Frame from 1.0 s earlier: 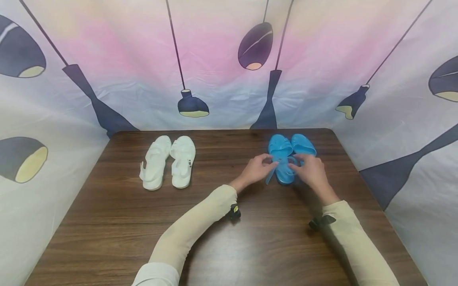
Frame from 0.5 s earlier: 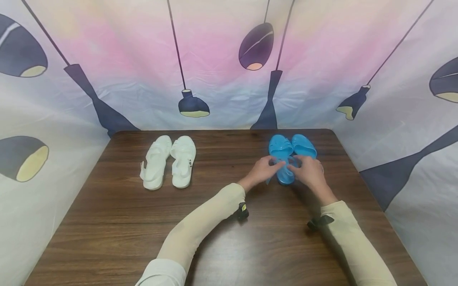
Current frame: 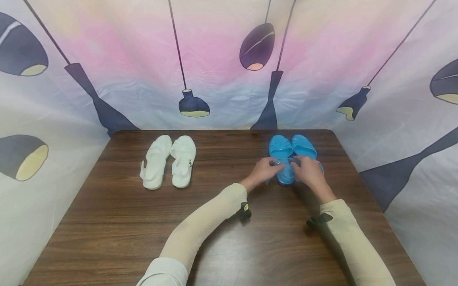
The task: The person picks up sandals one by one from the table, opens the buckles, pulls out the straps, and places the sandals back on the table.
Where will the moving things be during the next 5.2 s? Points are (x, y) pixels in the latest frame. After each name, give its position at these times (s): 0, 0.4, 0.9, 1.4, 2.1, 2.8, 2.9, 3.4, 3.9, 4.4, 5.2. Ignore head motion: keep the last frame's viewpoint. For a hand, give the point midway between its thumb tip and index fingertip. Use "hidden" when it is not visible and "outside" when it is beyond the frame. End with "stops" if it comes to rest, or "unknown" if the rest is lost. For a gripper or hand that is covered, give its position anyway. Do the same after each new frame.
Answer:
blue sandal: (283, 160) (282, 159) (280, 160) (267, 158) (241, 165) (233, 178) stops
left hand: (276, 165) (275, 164) (271, 163) (258, 162) (231, 170) (221, 183) (221, 184) (222, 188) (216, 185) (214, 191) (213, 196)
right hand: (288, 160) (287, 161) (284, 160) (271, 157) (245, 169) (235, 182) (235, 183) (236, 187) (232, 178) (218, 183) (218, 189)

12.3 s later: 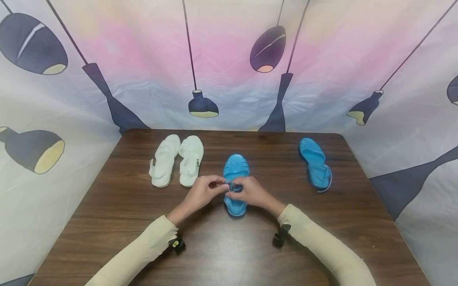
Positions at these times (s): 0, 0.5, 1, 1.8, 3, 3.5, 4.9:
left hand: (222, 185) (220, 182) (210, 193) (217, 192) (225, 191) stops
right hand: (224, 195) (224, 195) (221, 193) (227, 187) stops

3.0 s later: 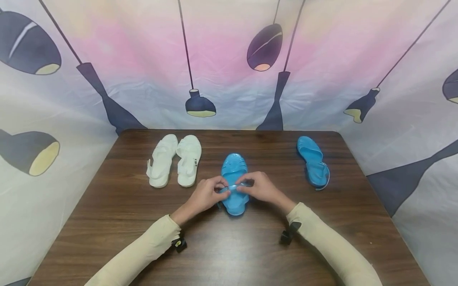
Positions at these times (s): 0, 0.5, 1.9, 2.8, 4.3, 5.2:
right hand: (230, 188) (231, 186) (228, 188) (227, 183) (239, 185) (230, 173)

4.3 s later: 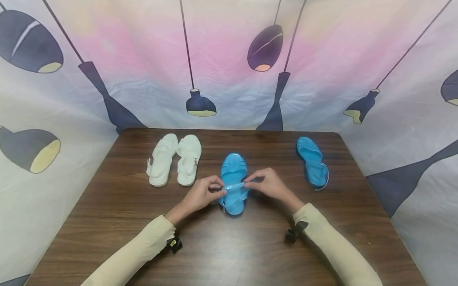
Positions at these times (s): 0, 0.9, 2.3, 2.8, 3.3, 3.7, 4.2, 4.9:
blue sandal: (234, 184) (234, 184) (234, 184) (235, 184) (235, 184) (236, 184) (238, 182) (247, 170)
left hand: (220, 191) (221, 189) (218, 188) (222, 191) (224, 192) (224, 190) (226, 189) (236, 179)
right hand: (239, 184) (230, 172) (241, 184) (236, 189) (235, 192) (236, 191) (238, 189) (248, 178)

